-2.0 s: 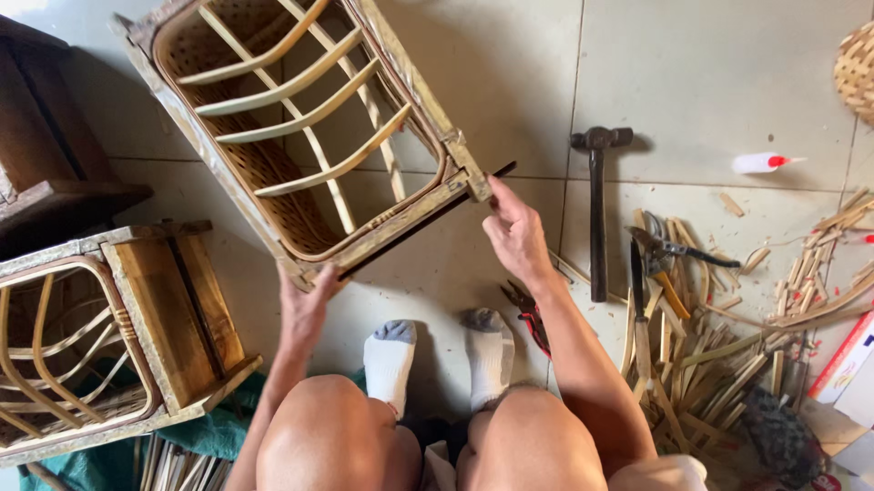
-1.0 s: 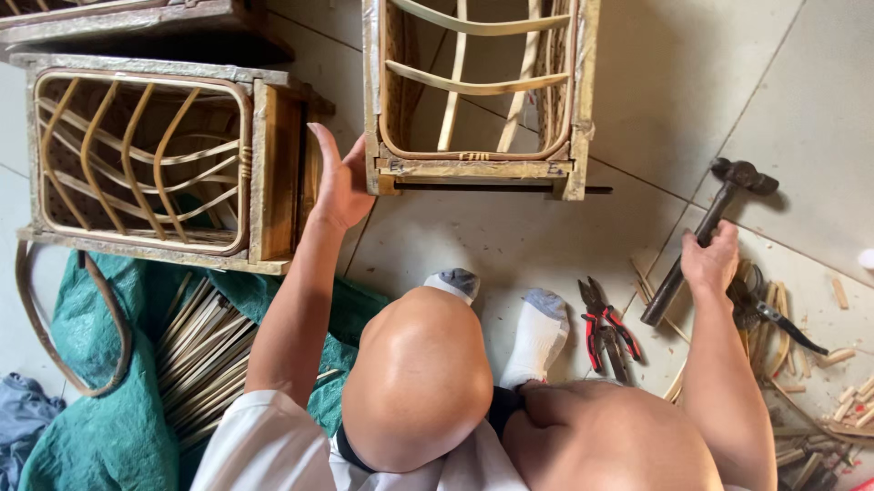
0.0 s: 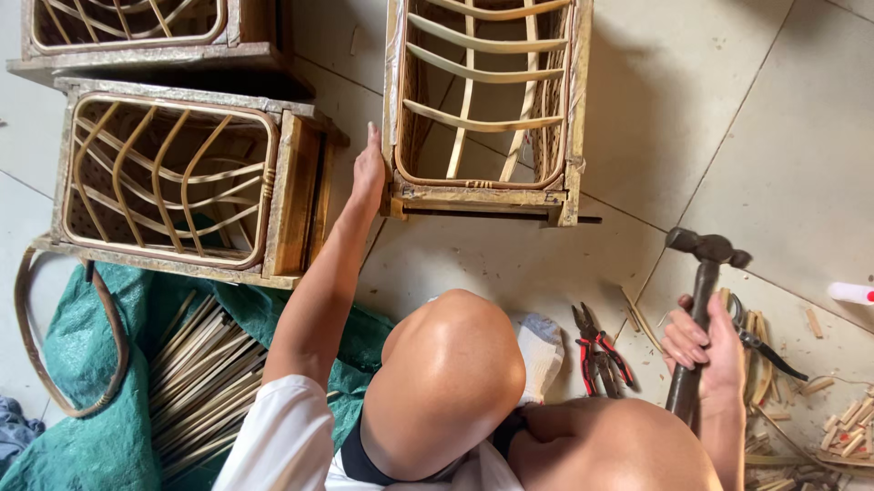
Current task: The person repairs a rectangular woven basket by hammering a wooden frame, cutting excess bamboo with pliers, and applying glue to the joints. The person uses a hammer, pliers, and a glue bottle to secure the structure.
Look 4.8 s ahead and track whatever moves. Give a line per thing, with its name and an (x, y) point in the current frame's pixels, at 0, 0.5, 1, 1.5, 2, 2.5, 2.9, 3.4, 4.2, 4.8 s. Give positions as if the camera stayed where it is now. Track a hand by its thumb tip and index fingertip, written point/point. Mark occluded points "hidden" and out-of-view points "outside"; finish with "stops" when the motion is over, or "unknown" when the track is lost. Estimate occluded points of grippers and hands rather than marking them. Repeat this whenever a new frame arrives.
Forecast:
woven basket in wooden frame: (485, 93) (484, 100) (481, 104) (481, 108) (487, 112) (456, 94) (480, 79) (454, 93) (484, 102) (466, 114)
ball-peen hammer: (698, 307) (718, 307) (665, 285) (666, 292) (697, 361) (705, 311) stops
short metal socket wrench: (606, 376) (606, 376) (606, 376) (606, 376) (606, 376) (613, 386) (618, 394) (677, 254) (651, 245) (668, 254)
left hand: (374, 128)/(382, 138) (381, 117)/(402, 137) (386, 109)/(407, 126) (390, 105)/(399, 134) (436, 232)/(422, 204) (423, 216)/(411, 210) (427, 214)/(416, 205) (433, 225)/(424, 218) (425, 223)/(413, 215) (427, 224)/(421, 216)
right hand: (720, 292)/(687, 305) (743, 290)/(703, 300) (678, 251)/(650, 270) (676, 254)/(644, 274) (686, 344)/(692, 355) (625, 348)/(650, 333) (608, 402)/(625, 396) (673, 254)/(671, 246) (649, 254)/(647, 236) (648, 263)/(651, 248)

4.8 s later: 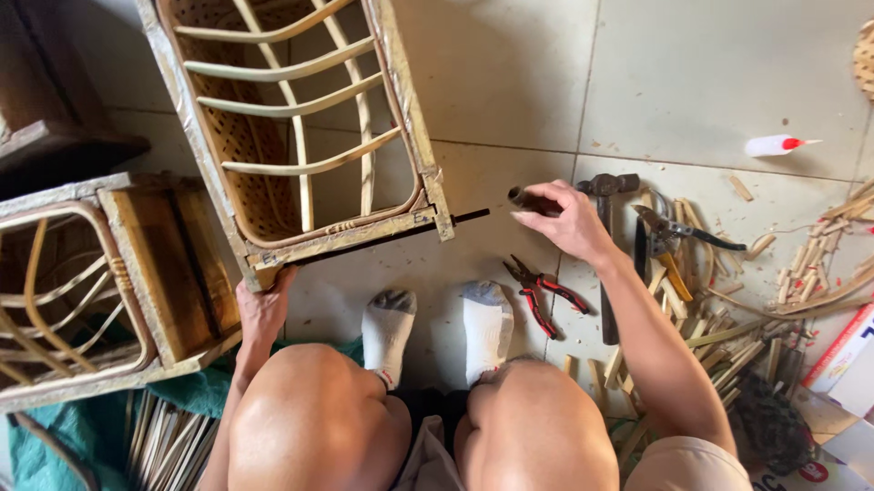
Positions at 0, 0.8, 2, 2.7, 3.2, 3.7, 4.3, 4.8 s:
woven basket in wooden frame: (294, 116) (295, 110) (289, 120) (285, 132) (295, 114) stops
short metal socket wrench: (534, 203) (474, 214) (548, 232) (538, 249) (540, 249) (555, 275) (569, 280) (569, 280)
left hand: (291, 269)/(284, 261) (290, 267)/(285, 264) (293, 275)/(277, 257) (294, 277)/(262, 253) (298, 287)/(267, 275) (304, 381)/(328, 369) (250, 323)/(264, 325) (287, 275)/(257, 249)
right hand: (522, 217)/(521, 199) (479, 225)/(488, 223) (541, 241)/(546, 227) (527, 262)/(534, 234) (531, 265)/(539, 242) (543, 277)/(555, 261) (659, 303)/(664, 300) (521, 332)/(549, 299)

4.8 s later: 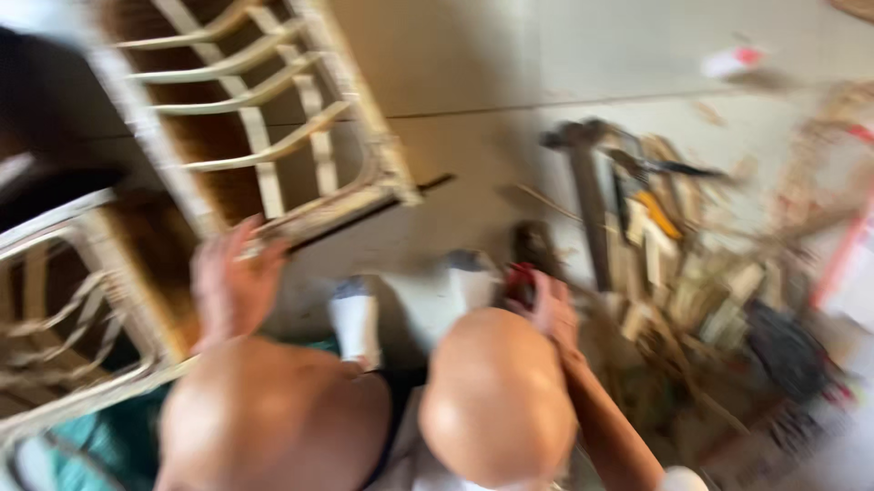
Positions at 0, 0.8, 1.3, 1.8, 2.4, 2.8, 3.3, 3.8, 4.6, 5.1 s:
woven basket in wooden frame: (253, 109) (280, 137) (319, 136) (312, 135) (314, 132) (316, 132) (329, 135) (327, 134) (322, 148) (311, 152)
red-handled pliers: (523, 273) (546, 206) (230, 54) (214, 55) (199, 52) (227, 43) (219, 69) (232, 66) (278, 55) (285, 59)
left hand: (280, 246)/(252, 222) (286, 278)/(260, 249) (150, 90)/(147, 76) (150, 93)/(141, 76) (147, 91)/(142, 79) (148, 92)/(145, 82) (168, 67)/(117, 51) (163, 73)/(125, 57) (161, 78)/(123, 60) (185, 59)/(145, 18)
right hand: (501, 303)/(524, 271) (511, 210)/(509, 207) (192, 81)/(201, 75) (167, 68)/(186, 67) (154, 64)/(180, 65) (167, 58)/(194, 65) (143, 72)/(177, 86) (174, 79)/(195, 87) (218, 65)/(236, 83) (226, 57)/(250, 78)

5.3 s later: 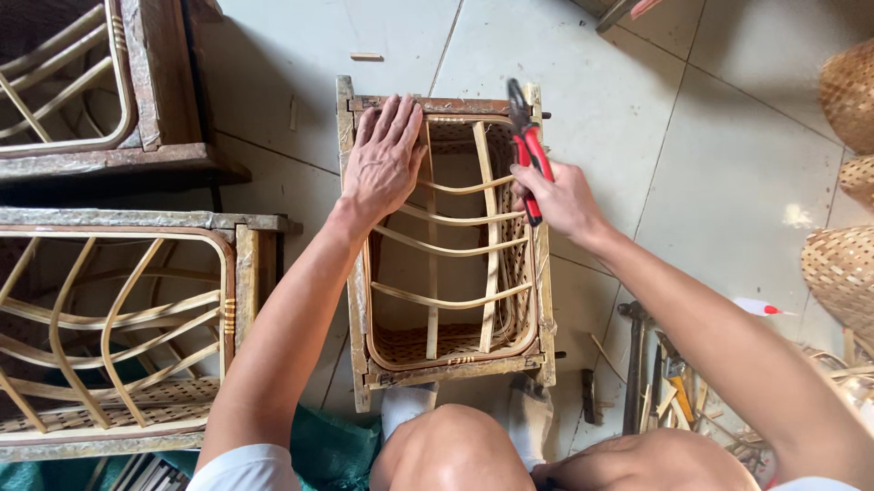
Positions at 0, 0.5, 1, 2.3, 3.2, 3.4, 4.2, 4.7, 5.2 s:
woven basket in wooden frame: (448, 243) (448, 236) (450, 237) (453, 245) (459, 242) (451, 232) (432, 223) stops
red-handled pliers: (527, 147) (492, 139) (453, 162) (433, 352) (609, 376) (599, 366) (509, 314) (498, 316) (501, 324)
left hand: (422, 150)/(415, 108) (355, 164)/(331, 135) (358, 324)/(348, 290) (375, 360)/(351, 327) (423, 391)/(420, 360) (395, 373)/(392, 337) (443, 346)/(441, 365) (446, 348)/(443, 359) (440, 352)/(440, 359)
right hand: (517, 167)/(516, 184) (485, 165)/(493, 191) (455, 202)/(478, 214) (463, 378)/(476, 367) (633, 413)/(626, 382) (630, 395)/(615, 362) (555, 305)/(524, 293) (543, 306)/(535, 301) (555, 324)/(543, 315)

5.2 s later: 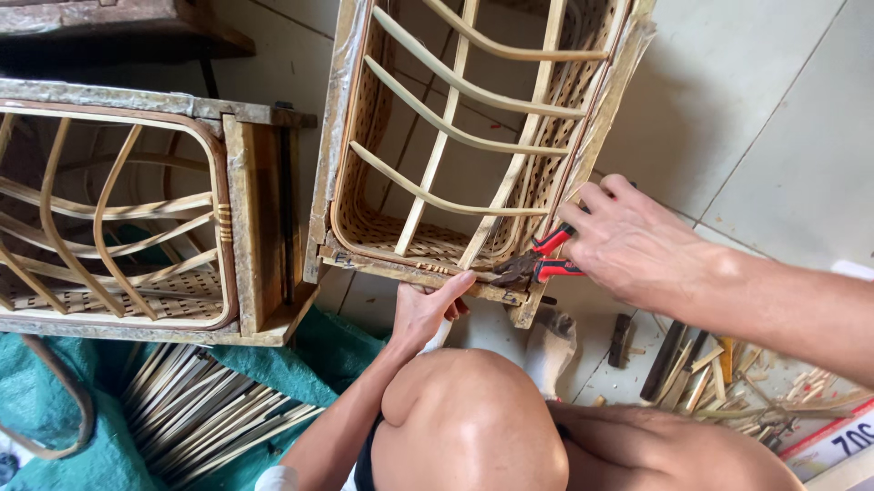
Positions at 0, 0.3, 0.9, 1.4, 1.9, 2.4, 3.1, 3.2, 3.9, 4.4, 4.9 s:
woven basket in wooden frame: (471, 136) (477, 133) (499, 125) (561, 151) (664, 151) (654, 185) (587, 218) (580, 220) (590, 225) stops
red-handled pliers: (539, 259) (529, 270) (692, 291) (787, 362) (846, 404) outside (779, 220) (772, 217) (755, 216) (681, 219) (712, 213)
left hand: (465, 279)/(465, 286) (416, 268)/(421, 300) (395, 281)/(387, 287) (470, 271)/(432, 236) (562, 67)/outside (507, 228)/(470, 200) (440, 162)/(424, 134) (449, 147)/(431, 115) (454, 149)/(436, 117) (456, 142)/(430, 108) (468, 138)/(429, 100)
right hand: (606, 268)/(593, 255) (599, 282)/(562, 243) (667, 324)/(653, 295) (722, 364)/(702, 329) (758, 404)/(740, 355) (785, 292)/(747, 254) (711, 244)/(677, 224) (710, 242)/(674, 223) (709, 239)/(677, 226) (643, 254)/(606, 225) (674, 240)/(642, 239)

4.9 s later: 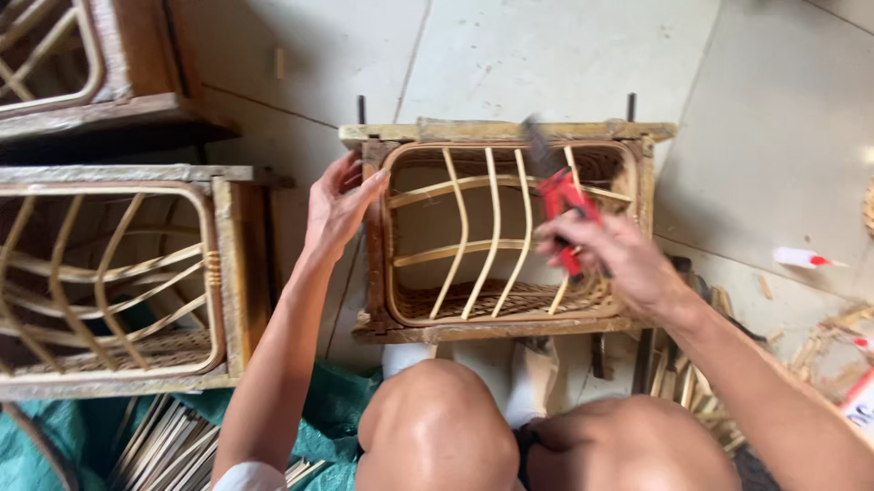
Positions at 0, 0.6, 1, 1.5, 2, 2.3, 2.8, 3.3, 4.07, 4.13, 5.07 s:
woven basket in wooden frame: (505, 229) (524, 217) (491, 208) (528, 220) (511, 210) (505, 204) (523, 215) (528, 207) (517, 213) (513, 212) (529, 210)
ball-peen hammer: (646, 348) (646, 348) (646, 348) (759, 296) (599, 139) (575, 126) (492, 144) (759, 237) (664, 306) (663, 301) (649, 315)
red-handled pliers: (563, 198) (629, 349) (612, 338) stops
left hand: (387, 174)/(355, 149) (348, 154)/(369, 151) (309, 148)/(315, 163) (480, 81)/(446, 121) (478, 76)/(442, 120) (419, 50)/(418, 43) (409, 216)/(360, 176) (462, 181)/(465, 165) (529, 124)/(501, 112) (527, 126)/(499, 112) unknown
right hand: (575, 228)/(554, 233) (617, 358)/(635, 358) (644, 280)/(664, 271) (728, 280)/(714, 281) (563, 140)/(557, 142) (547, 135)/(544, 136) (463, 138)/(458, 138) (733, 215)/(726, 209) (645, 302)/(662, 289) (639, 304)/(656, 293) (686, 463)/(704, 458)

